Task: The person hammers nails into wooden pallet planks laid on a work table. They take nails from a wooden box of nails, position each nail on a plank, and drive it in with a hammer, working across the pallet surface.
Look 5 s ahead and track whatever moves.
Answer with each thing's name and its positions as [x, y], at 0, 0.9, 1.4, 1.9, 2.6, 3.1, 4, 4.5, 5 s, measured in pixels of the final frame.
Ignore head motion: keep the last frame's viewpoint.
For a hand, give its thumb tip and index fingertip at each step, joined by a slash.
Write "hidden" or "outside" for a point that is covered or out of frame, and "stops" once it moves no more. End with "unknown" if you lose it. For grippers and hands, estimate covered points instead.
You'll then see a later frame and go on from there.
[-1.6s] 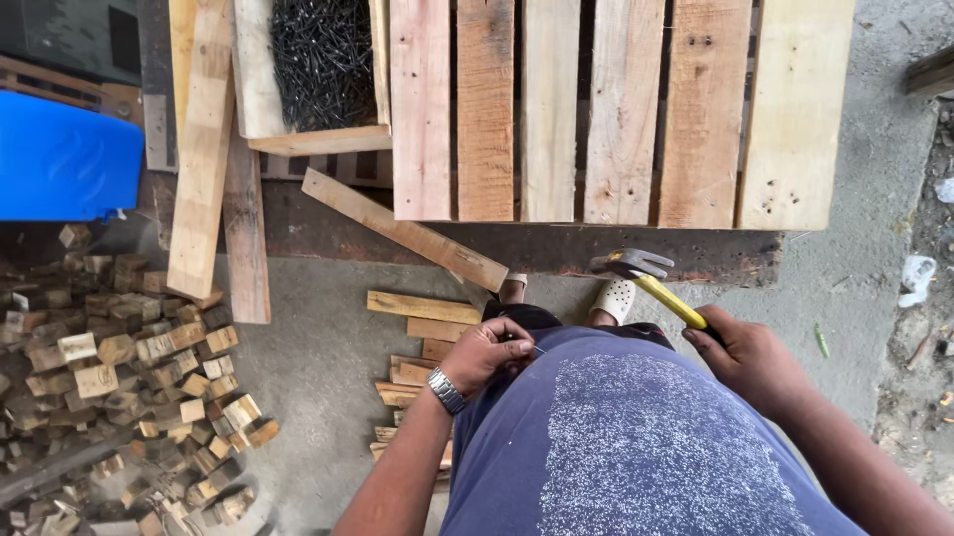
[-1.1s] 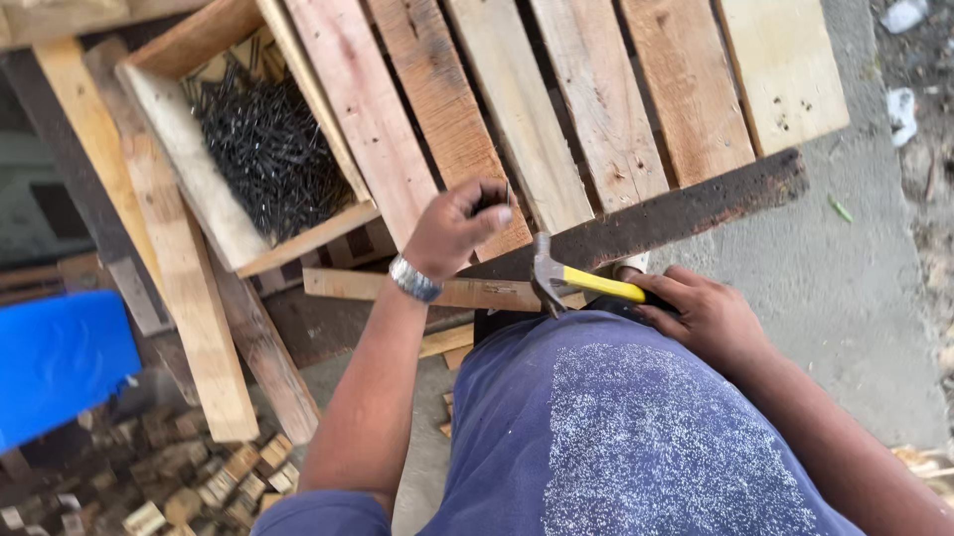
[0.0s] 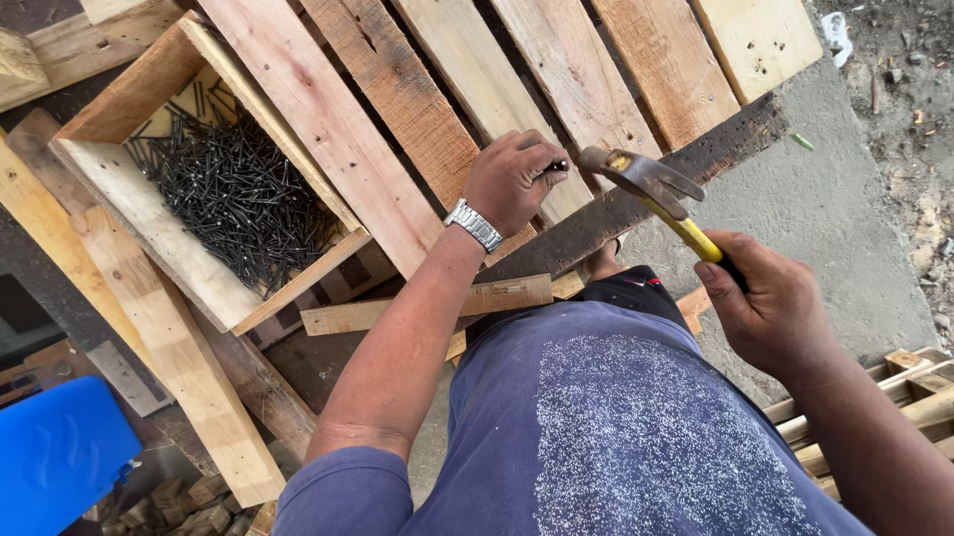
claw hammer with yellow and black handle: [678, 220] [630, 217] [828, 214] [711, 233] [611, 213] [767, 180] [610, 190] [614, 187] [588, 230]
few dark nails: [556, 167] [551, 173] hidden hidden hidden hidden hidden [424, 232] [436, 254]
left hand: [564, 175]/[564, 162] [562, 182]/[565, 171] [534, 151]/[511, 115] [528, 157]/[508, 119] [522, 157]/[503, 116] [523, 157]/[504, 113] [517, 134]/[498, 102] [416, 210]/[421, 191] [424, 236]/[426, 222]
right hand: [706, 272]/[705, 246] [669, 273]/[671, 255] [753, 265]/[758, 256] [676, 258]/[685, 248] [641, 257]/[654, 258] [670, 253]/[678, 253] [649, 226]/[669, 224] [637, 236]/[662, 239] [621, 269]/[643, 272]

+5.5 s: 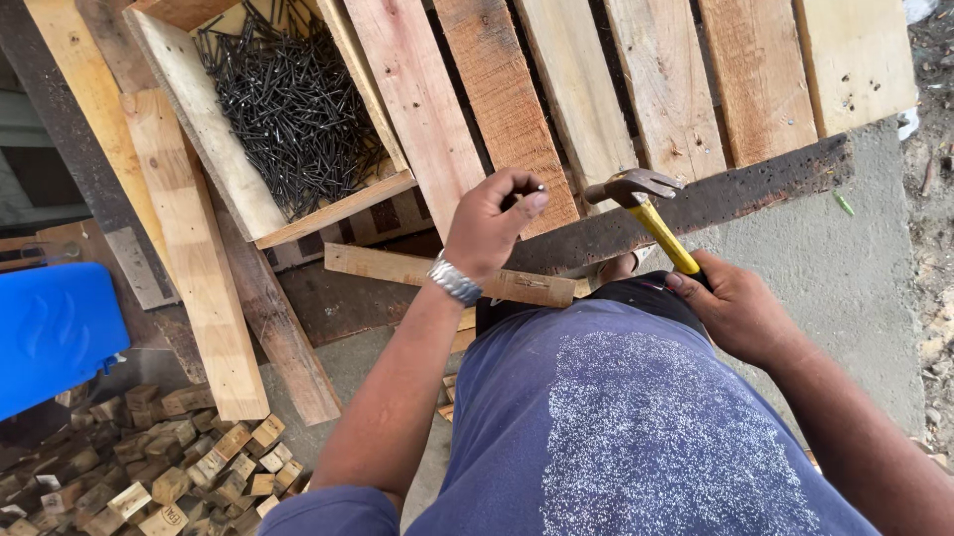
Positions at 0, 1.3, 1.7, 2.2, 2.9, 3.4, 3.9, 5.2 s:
claw hammer with yellow and black handle: [657, 228] [632, 222] [643, 215] [696, 173] [627, 192] [631, 189] [612, 182] [598, 185]
few dark nails: [522, 194] [543, 183] hidden hidden hidden [430, 236] [483, 259] [433, 261]
left hand: [542, 200]/[541, 195] [561, 182]/[563, 176] [533, 131]/[526, 58] [526, 136]/[519, 53] [531, 126]/[529, 44] [424, 229]/[426, 210] [459, 253]/[456, 239] [437, 263]/[446, 252]
right hand: [669, 279]/[683, 287] [675, 281]/[685, 270] [680, 274]/[690, 263] [717, 255]/[720, 255] [676, 245]/[692, 247] [658, 234]/[674, 236] [670, 221]/[683, 219] [643, 226]/[651, 218]

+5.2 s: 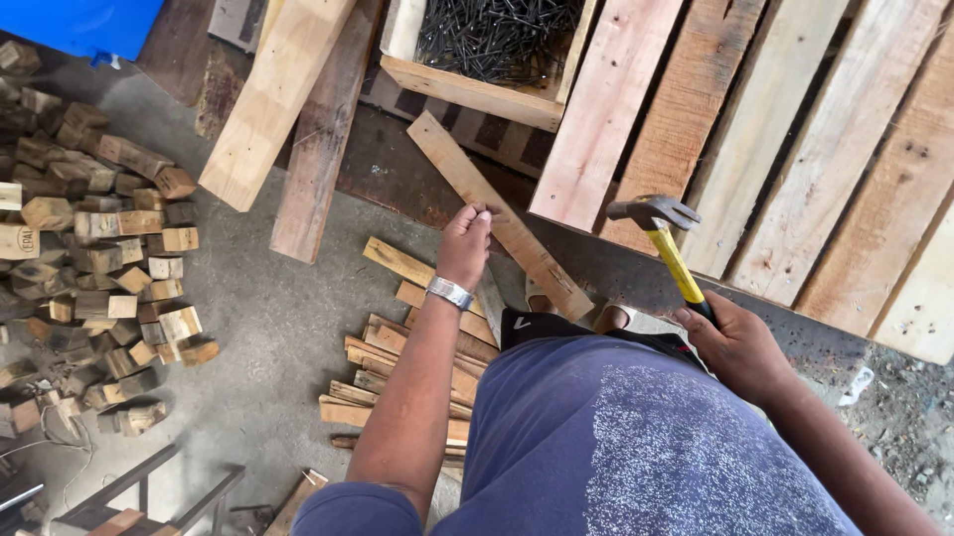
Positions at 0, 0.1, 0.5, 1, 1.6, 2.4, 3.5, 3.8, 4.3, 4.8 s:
claw hammer with yellow and black handle: [671, 258] [671, 258] [653, 253] [698, 242] [672, 228] [742, 215] [739, 258] [737, 275] [716, 273] [698, 285]
short thin wooden strip: [499, 217] [499, 217] [499, 217] [499, 217] [499, 217] [499, 217] [490, 221] [352, 136] [339, 17] [339, 17]
few dark nails: [486, 213] [497, 217] [523, 220] [549, 208] [588, 189] hidden hidden hidden hidden hidden
left hand: [488, 217]/[502, 214] [492, 220]/[506, 212] [518, 227]/[536, 209] [548, 216]/[555, 215] [595, 192]/[591, 184] [528, 200]/[522, 168] [490, 185]/[443, 188] [367, 125]/[310, 118] outside outside
right hand: [682, 313]/[686, 313] [680, 313]/[688, 316] [675, 304]/[687, 309] [701, 300]/[707, 318] [691, 293]/[696, 292] [711, 281]/[720, 285] [740, 324]/[738, 325] [735, 337]/[737, 337] [701, 333]/[703, 336] [668, 341]/[674, 343]

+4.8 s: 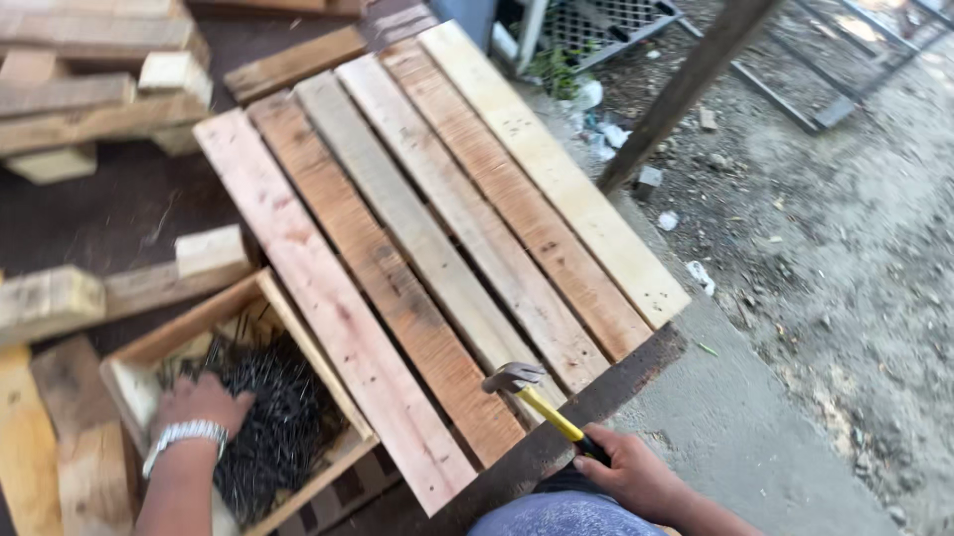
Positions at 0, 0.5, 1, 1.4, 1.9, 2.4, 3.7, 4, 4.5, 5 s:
claw hammer with yellow and black handle: [547, 411] [523, 408] [514, 402] [512, 401] [508, 402] [502, 406] [503, 394] [501, 393] [494, 393] [491, 403]
handful of dark nails: hidden hidden [196, 442] [224, 429] [225, 451] [217, 458] [245, 446] [223, 448] [307, 497] outside
left hand: [251, 394]/[207, 382] [238, 380]/[212, 386] [169, 423]/[186, 409] [213, 431]/[216, 402] [192, 431]/[206, 413] [184, 435]/[200, 419] [217, 437]/[226, 409] [184, 440]/[203, 421] [285, 481]/[290, 472] outside/[424, 524]
right hand: [577, 466]/[582, 457] [558, 460]/[562, 452] [552, 451]/[553, 436] [549, 447]/[550, 436] [545, 448]/[545, 439] [543, 448]/[545, 441] [538, 438]/[551, 432] [533, 437]/[545, 432] [530, 433]/[536, 428] [533, 419]/[532, 407]

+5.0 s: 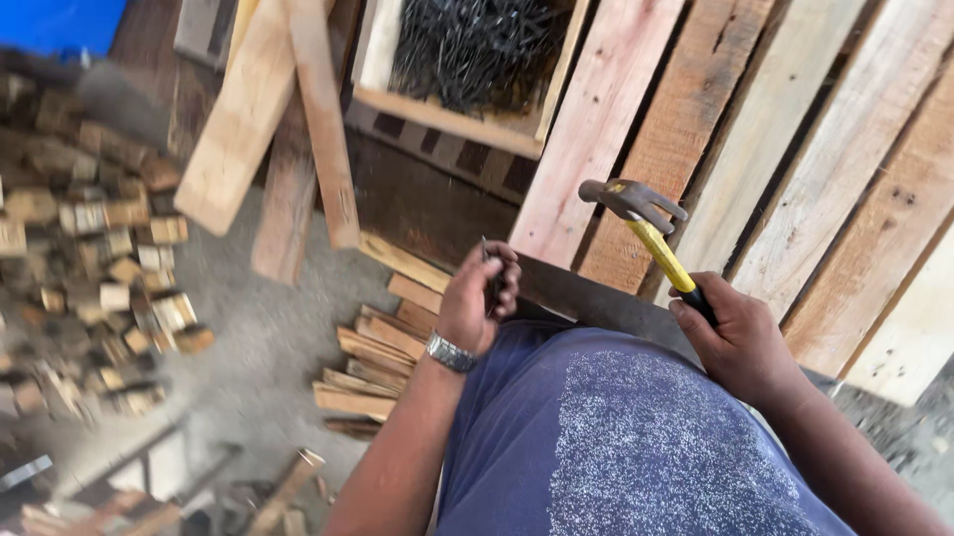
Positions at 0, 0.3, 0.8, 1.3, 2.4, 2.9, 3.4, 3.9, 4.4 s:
claw hammer with yellow and black handle: [659, 250] [645, 241] [650, 225] [844, 224] [947, 315] [624, 234] [723, 240] [662, 243] [798, 242]
handful of dark nails: [492, 283] [505, 297] [478, 183] [494, 174] hidden [477, 329] [496, 288] [537, 258] [533, 262]
left hand: [495, 260]/[506, 257] [486, 277]/[501, 284] [484, 187]/[487, 184] [497, 179]/[494, 180] [477, 181]/[462, 165] [486, 330]/[484, 315] [508, 280]/[515, 269] [553, 240]/[555, 233] [543, 243]/[540, 232]
right hand: [675, 304]/[681, 295] [685, 295]/[696, 294] [699, 288]/[718, 291] [741, 262]/[731, 272] [779, 272]/[770, 290] [684, 290]/[709, 289] [696, 299]/[718, 284] [695, 319]/[708, 310] [700, 307]/[711, 288]

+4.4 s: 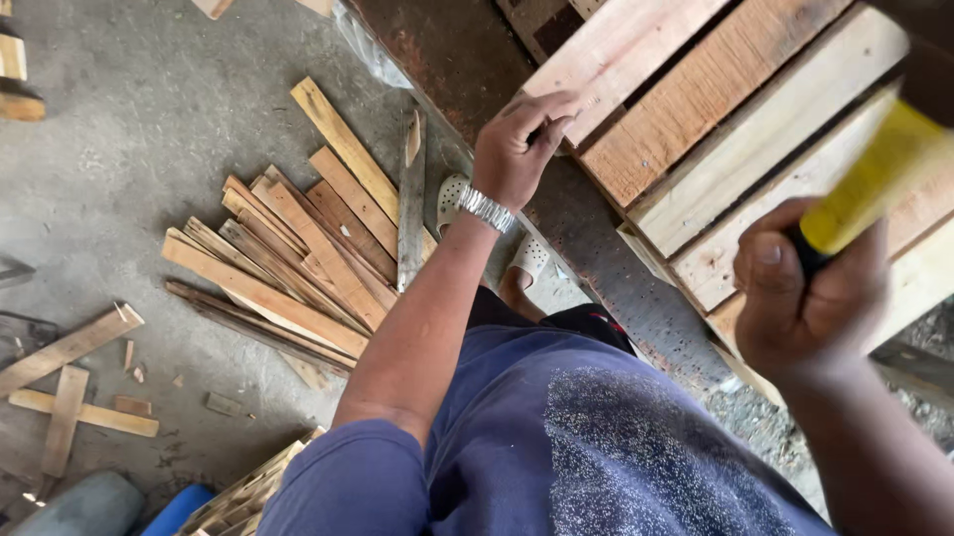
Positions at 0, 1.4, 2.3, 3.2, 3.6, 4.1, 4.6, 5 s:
claw hammer with yellow and black handle: [887, 164] [893, 230] [722, 189] [770, 167] [853, 174] [654, 206] [736, 206] [746, 230]
handful of dark nails: [537, 134] [497, 329] [573, 163] [493, 220] [493, 288] [510, 271] [579, 167] [596, 154]
left hand: [560, 116]/[563, 101] [509, 336]/[520, 309] [608, 149]/[611, 135] [498, 217]/[502, 218] [493, 271]/[501, 269] [504, 251]/[511, 244] [566, 142]/[578, 145] [634, 149]/[637, 142]
right hand: [732, 215]/[741, 208] [719, 201]/[721, 193] [705, 268]/[711, 283] [741, 251]/[746, 265] [766, 258]/[760, 251] [699, 262]/[707, 276] [720, 279]/[719, 290] [737, 298]/[734, 312]

